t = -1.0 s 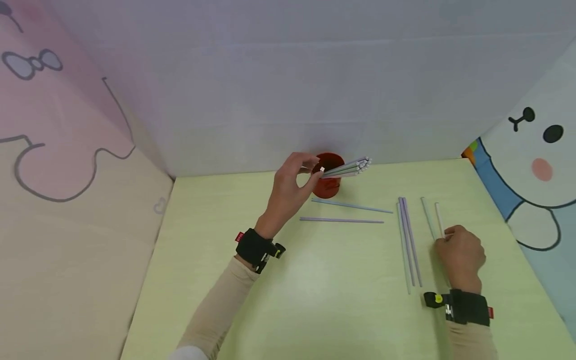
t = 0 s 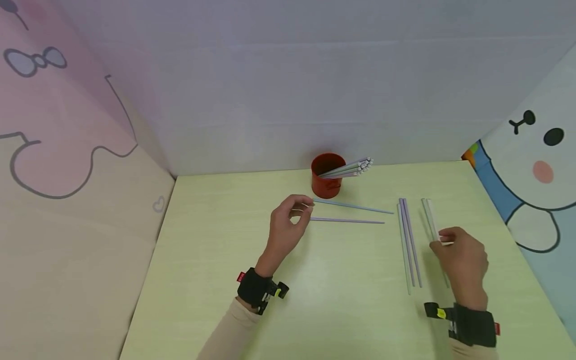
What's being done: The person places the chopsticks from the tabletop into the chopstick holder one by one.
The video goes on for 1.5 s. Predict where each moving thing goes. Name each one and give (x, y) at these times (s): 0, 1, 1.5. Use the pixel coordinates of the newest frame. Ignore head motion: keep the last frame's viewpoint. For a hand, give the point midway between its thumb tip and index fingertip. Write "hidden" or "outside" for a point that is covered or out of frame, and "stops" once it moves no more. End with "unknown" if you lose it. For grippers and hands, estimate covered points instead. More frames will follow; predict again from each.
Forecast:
white chopstick: (436, 238) (366, 236) (346, 238)
left hand: (310, 206) (341, 226) (338, 222)
right hand: (436, 240) (366, 237) (346, 239)

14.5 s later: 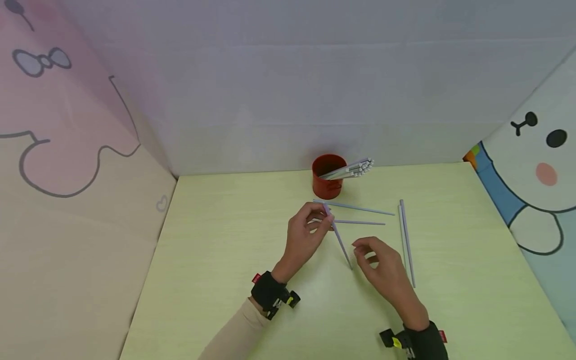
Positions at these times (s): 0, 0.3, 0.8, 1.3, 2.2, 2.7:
purple chopstick: (338, 236) (331, 229) (312, 202) (294, 172) (311, 165) (321, 170)
left hand: (330, 216) (319, 208) (299, 185) (280, 159) (302, 156) (319, 164)
right hand: (354, 250) (379, 244) (405, 246) (411, 249) (415, 250) (416, 252)

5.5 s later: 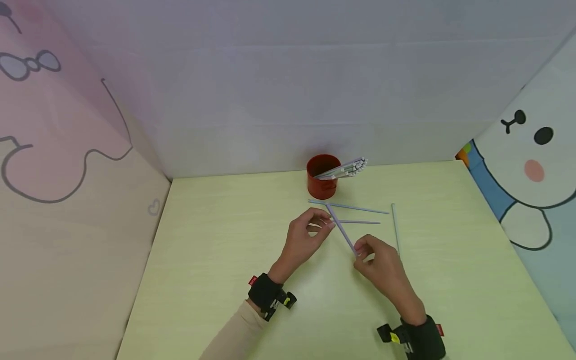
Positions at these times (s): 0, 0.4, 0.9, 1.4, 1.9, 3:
purple chopstick: (351, 245) (340, 240) (329, 232) (316, 218) (303, 192) (317, 160)
left hand: (331, 222) (330, 221) (324, 215) (313, 204) (301, 181) (316, 153)
right hand: (357, 255) (344, 250) (337, 247) (363, 246) (391, 241) (399, 248)

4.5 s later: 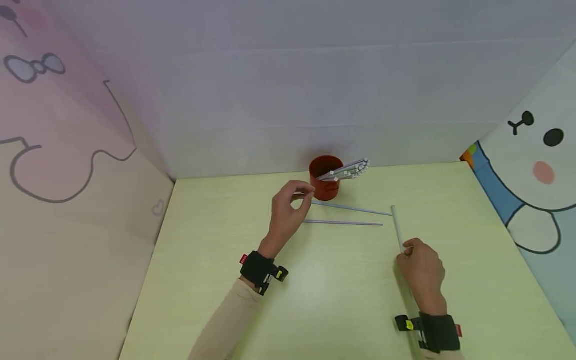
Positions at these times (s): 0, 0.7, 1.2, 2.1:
pale blue-green chopstick: (401, 248) (404, 253) (388, 250) (342, 246)
left hand: (312, 193) (307, 213) (314, 221) (324, 226)
right hand: (404, 252) (404, 259) (390, 254) (343, 252)

